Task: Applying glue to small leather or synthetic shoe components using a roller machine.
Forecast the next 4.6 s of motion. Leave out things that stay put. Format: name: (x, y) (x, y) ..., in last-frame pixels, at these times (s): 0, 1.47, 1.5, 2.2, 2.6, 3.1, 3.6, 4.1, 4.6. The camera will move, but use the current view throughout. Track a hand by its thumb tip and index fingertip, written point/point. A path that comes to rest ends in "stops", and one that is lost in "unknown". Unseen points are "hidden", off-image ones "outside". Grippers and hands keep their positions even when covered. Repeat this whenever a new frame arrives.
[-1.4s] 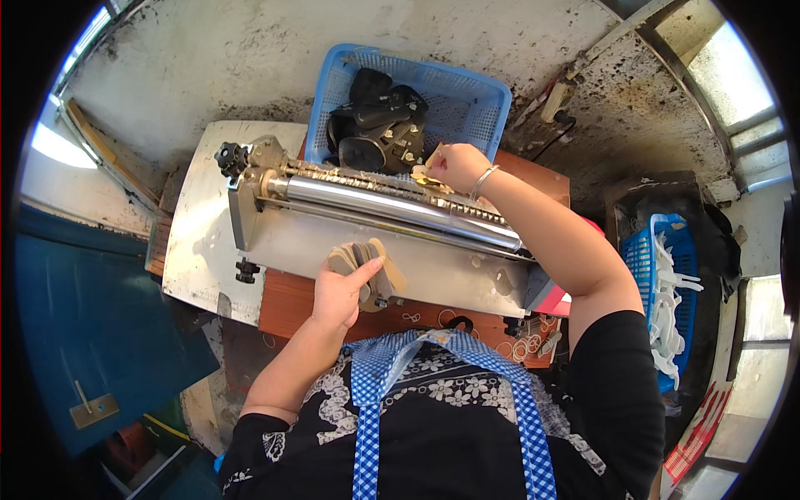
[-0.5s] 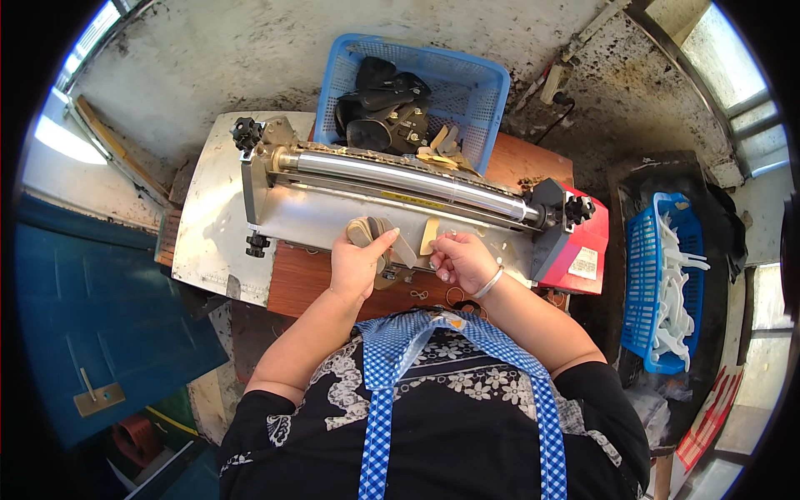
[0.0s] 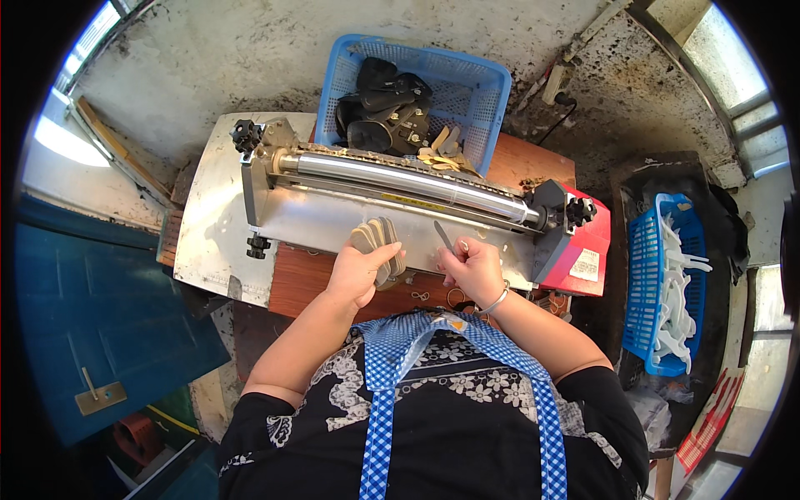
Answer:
small rounded leather strip: hidden hidden hidden hidden (409, 241) (443, 223) hidden hidden hidden
right hand: (441, 250)/(455, 263) (419, 253)/(424, 260) (420, 251)/(425, 260) (435, 246)/(440, 251) (418, 254)/(417, 259) (447, 221)/(445, 230) (436, 239)/(440, 245) (445, 226)/(443, 234) (426, 252)/(442, 263)

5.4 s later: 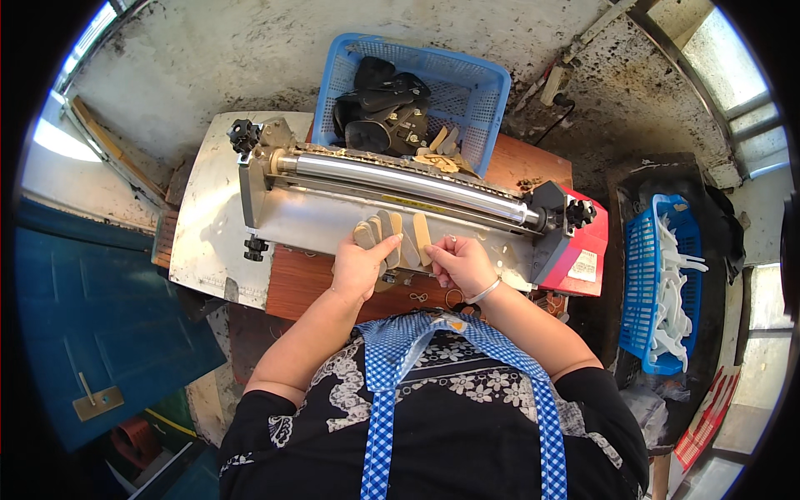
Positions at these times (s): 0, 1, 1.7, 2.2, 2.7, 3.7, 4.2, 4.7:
small rounded leather strip: hidden hidden hidden hidden (405, 239) (443, 225) hidden hidden
small rounded leather strip: hidden hidden hidden hidden hidden hidden (397, 242) (429, 235)
right hand: (427, 251)/(428, 260) (418, 251)/(420, 260) (427, 247)/(433, 256) (430, 236)/(426, 242) (412, 257)/(415, 265) (445, 226)/(440, 234) (433, 245)/(440, 251) (429, 244)/(430, 254)

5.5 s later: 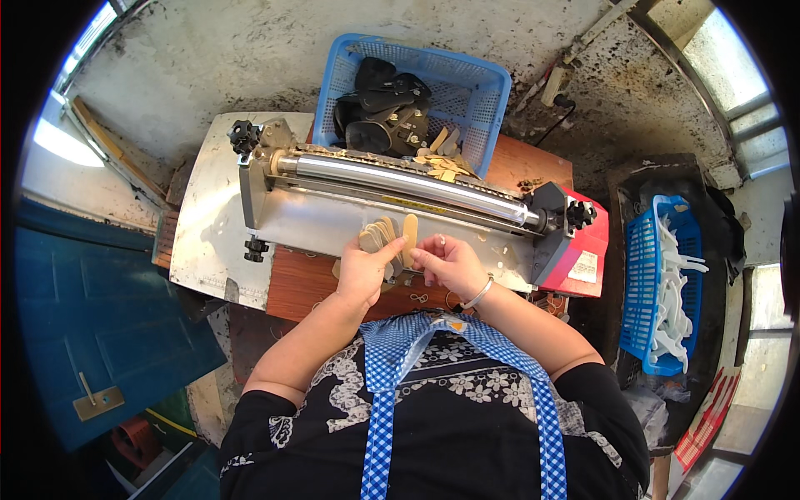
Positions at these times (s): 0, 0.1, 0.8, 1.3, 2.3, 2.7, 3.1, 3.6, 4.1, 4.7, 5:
small rounded leather strip: hidden hidden (433, 246) (436, 226) hidden hidden hidden hidden hidden hidden hidden
small rounded leather strip: hidden hidden hidden (404, 239) (448, 221) hidden hidden hidden hidden hidden hidden
small rounded leather strip: hidden hidden hidden hidden hidden (398, 241) (412, 244) (435, 242) hidden hidden hidden
small rounded leather strip: hidden hidden hidden hidden hidden hidden hidden (402, 244) (415, 243) (442, 234) hidden
right hand: (415, 253)/(416, 255) (415, 256)/(416, 260) (435, 257)/(442, 270) (439, 223)/(432, 228) (449, 217)/(447, 228) (438, 247)/(441, 257) (415, 261)/(417, 267) (430, 241)/(431, 256) (420, 254)/(421, 262) (441, 241)/(442, 254) (439, 229)/(435, 238)

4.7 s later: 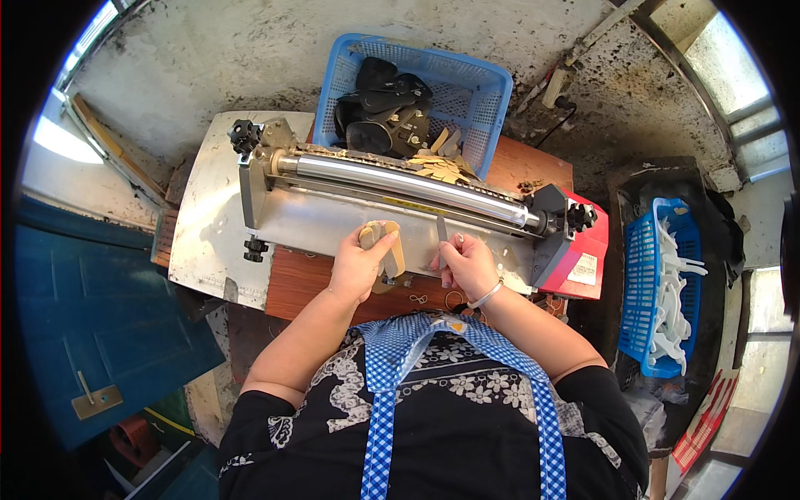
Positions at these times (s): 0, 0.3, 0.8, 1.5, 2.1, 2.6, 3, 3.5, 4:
stack of tan and grey strips: (381, 245) (381, 243) (382, 243) (384, 253) (379, 252) (386, 260) stops
small rounded leather strip: hidden hidden hidden (408, 246) (445, 250) hidden hidden hidden hidden
small rounded leather strip: hidden hidden hidden hidden (393, 238) (421, 243) (446, 236) (439, 233) hidden
left hand: (395, 234)/(390, 228) (399, 235)/(390, 227) (408, 236)/(398, 231) (408, 255)/(405, 239) (403, 242)/(399, 237) (420, 262)/(413, 254) (403, 254)/(412, 247) unknown
right hand: (441, 243)/(442, 255) (439, 231)/(435, 239) (422, 249)/(421, 261) (421, 259)/(422, 261) (441, 248)/(438, 260) (424, 250)/(426, 259) (444, 241)/(446, 242) (446, 241)/(442, 243) (455, 235)/(461, 233)

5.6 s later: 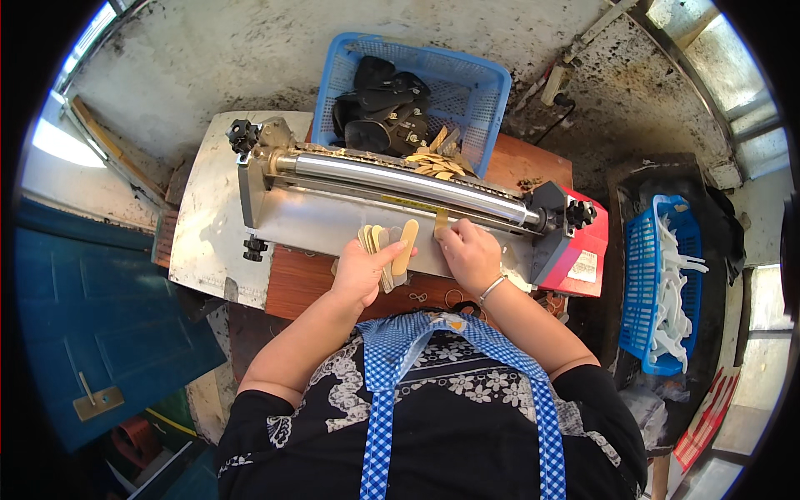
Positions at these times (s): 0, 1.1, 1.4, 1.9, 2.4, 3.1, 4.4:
stack of tan and grey strips: (384, 250) (390, 257) (381, 253) (392, 265) (394, 258) (393, 262) (392, 249)
small rounded leather strip: (405, 246) (399, 261) (438, 230) (444, 228) hidden hidden hidden
left hand: (403, 242)/(399, 232) (407, 249)/(400, 242) (397, 236)/(390, 231) (400, 254)/(408, 250) (409, 242)/(414, 237) (404, 261)/(407, 260) (407, 248)/(411, 246)
right hand: (447, 245)/(443, 230) (429, 248)/(432, 259) (435, 243)/(440, 254) (445, 227)/(441, 241) (412, 263)/(421, 270) (435, 242)/(432, 245) (415, 262)/(418, 261)

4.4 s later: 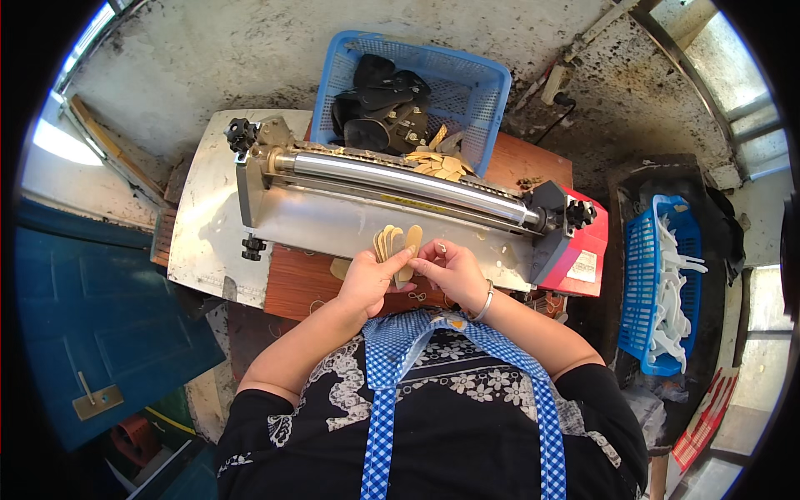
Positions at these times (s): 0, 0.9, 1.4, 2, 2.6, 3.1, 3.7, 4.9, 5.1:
small rounded leather strip: hidden (399, 248) (445, 227) (442, 230) hidden hidden hidden hidden hidden
left hand: (407, 248)/(410, 246) (397, 245)/(402, 241) (391, 243)/(400, 245) (396, 243)/(404, 247) (399, 248)/(409, 248) (401, 249)/(409, 252) (408, 257)/(412, 260) (412, 251)/(420, 255) (405, 249)/(413, 253)
right hand: (414, 262)/(418, 261) (449, 222)/(447, 231) (445, 235)/(448, 246) (443, 228)/(443, 241) (442, 235)/(442, 245) (448, 225)/(448, 237) (429, 246)/(433, 255) stops

